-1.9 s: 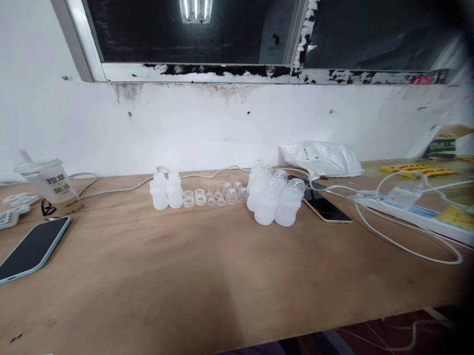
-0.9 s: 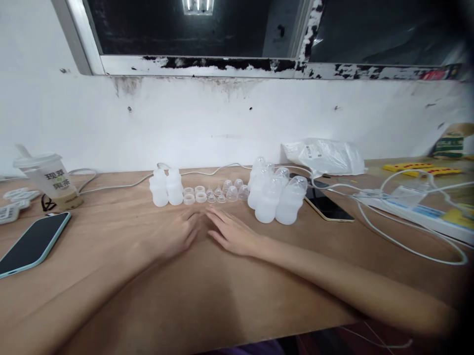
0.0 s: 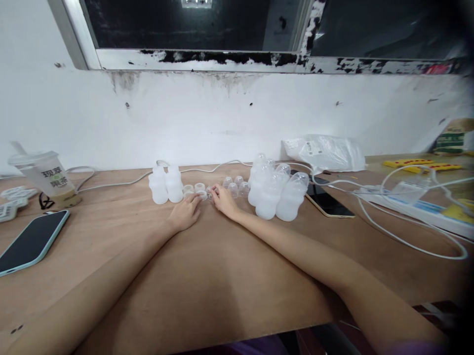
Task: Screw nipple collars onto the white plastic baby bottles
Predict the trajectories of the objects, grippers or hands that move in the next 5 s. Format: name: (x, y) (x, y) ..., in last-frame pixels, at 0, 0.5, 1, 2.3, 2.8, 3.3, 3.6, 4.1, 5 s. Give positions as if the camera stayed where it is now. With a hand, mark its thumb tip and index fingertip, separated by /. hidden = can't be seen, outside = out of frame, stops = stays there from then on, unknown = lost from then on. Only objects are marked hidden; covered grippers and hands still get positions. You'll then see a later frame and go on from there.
translucent screw collar ring: (201, 195) (197, 209) (196, 200) (205, 209) (207, 213) (207, 213) (208, 213) (208, 212) (209, 208)
clear silicone nipple: (211, 196) (213, 211) (217, 200) (208, 208) stops
left hand: (199, 209)/(204, 200) (202, 210)/(200, 199) (201, 206)/(196, 192) (210, 218)/(212, 198) (204, 213)/(205, 211) (204, 213)/(204, 212) (207, 215)/(206, 212) (206, 217)/(206, 211) (208, 210)/(207, 206)
right hand: (211, 190)/(209, 193) (211, 219)/(209, 211) (215, 205)/(215, 196) (210, 208)/(207, 202) (211, 211)/(209, 210) (210, 213)/(210, 212) (213, 214)/(210, 211) (211, 214)/(209, 211) (211, 209)/(207, 204)

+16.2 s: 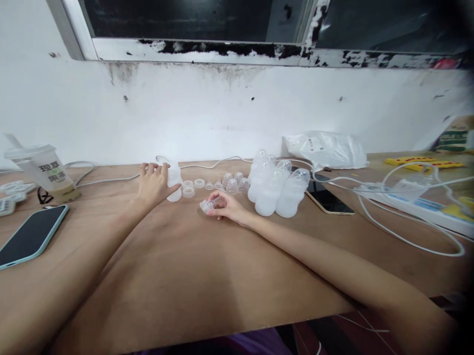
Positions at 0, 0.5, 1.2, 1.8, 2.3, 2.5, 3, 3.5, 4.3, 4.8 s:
translucent screw collar ring: (207, 207) (213, 198) (212, 205) (213, 204) (212, 205) (214, 206) (214, 208) (211, 206) (202, 189) (201, 189)
clear silicone nipple: (210, 205) (217, 197) (217, 203) (218, 202) (218, 204) (219, 205) (219, 206) (215, 198) (208, 185) (207, 185)
white plastic baby bottle: (174, 185) (192, 195) (195, 207) (196, 208) (195, 206) (197, 208) (198, 210) (197, 208) (189, 198) (189, 198)
left hand: (180, 184)/(170, 167) (201, 205)/(193, 193) (199, 216)/(198, 200) (201, 216)/(200, 197) (198, 215)/(198, 199) (200, 217)/(201, 197) (199, 218)/(200, 199) (195, 214)/(198, 197) (191, 204)/(187, 190) (192, 205)/(186, 191)
right hand: (209, 213)/(210, 201) (212, 204)/(212, 193) (214, 212)/(210, 201) (215, 203)/(210, 196) (213, 213)/(209, 200) (215, 201)/(212, 206) (215, 202)/(213, 208) (209, 198)/(214, 209) (234, 185)/(233, 185) (232, 183)/(232, 177)

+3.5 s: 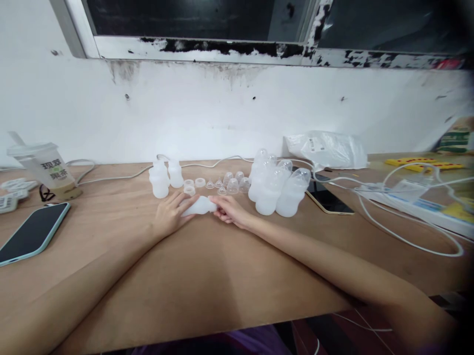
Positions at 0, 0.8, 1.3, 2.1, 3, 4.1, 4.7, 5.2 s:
translucent screw collar ring: (212, 205) (203, 188) (202, 188) (201, 189) (210, 197) hidden hidden hidden
clear silicone nipple: (215, 197) (209, 184) (208, 184) (207, 186) (216, 195) hidden hidden hidden
white plastic baby bottle: (197, 206) (190, 197) (189, 197) (189, 198) (195, 206) (242, 178) stops
clear dome bottle cap: (244, 184) hidden hidden (215, 190) (218, 195) hidden hidden (250, 161)
left hand: (195, 212)/(199, 196) (192, 203)/(188, 188) (192, 204)/(187, 189) (192, 206)/(187, 190) (196, 214)/(193, 194) (206, 218)/(207, 200) (205, 219)/(208, 205) (201, 229)/(206, 207)
right hand: (210, 196)/(214, 208) (234, 185)/(234, 184) (232, 182)/(232, 177) (221, 193)/(221, 185) (216, 199)/(214, 188) (239, 165)/(239, 159) (242, 163)/(244, 159) (203, 232)/(202, 209)

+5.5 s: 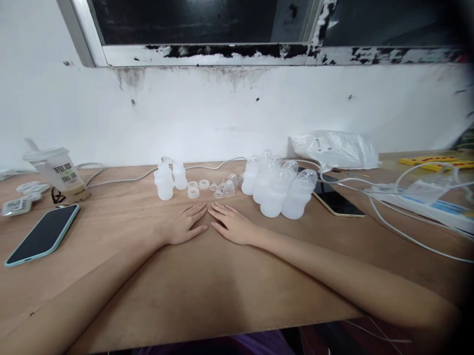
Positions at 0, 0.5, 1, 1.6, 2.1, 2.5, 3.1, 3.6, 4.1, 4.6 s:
translucent screw collar ring: (193, 192) (193, 192) (201, 202) (203, 208) (203, 206) (208, 206) (206, 206) (205, 205) (210, 209) (206, 210)
clear silicone nipple: (218, 193) (218, 193) (217, 192) (216, 207) (219, 196) (214, 202) (208, 205) (208, 204) (211, 207) (207, 208)
left hand: (206, 228)/(209, 208) (205, 226)/(208, 209) (200, 208)/(203, 200) (204, 213)/(204, 199) (205, 213)/(207, 198) (209, 213)/(211, 196) (210, 213)/(210, 194) (209, 212)/(211, 195) (210, 216)/(216, 200) (204, 210)/(205, 208)
right hand: (212, 224)/(208, 210) (214, 222)/(207, 210) (216, 190)/(214, 190) (213, 210)/(212, 204) (219, 200)/(212, 191) (217, 205)/(204, 198) (214, 208)/(203, 205) (211, 210)/(206, 210) (210, 209)/(208, 201) (211, 209)/(206, 208)

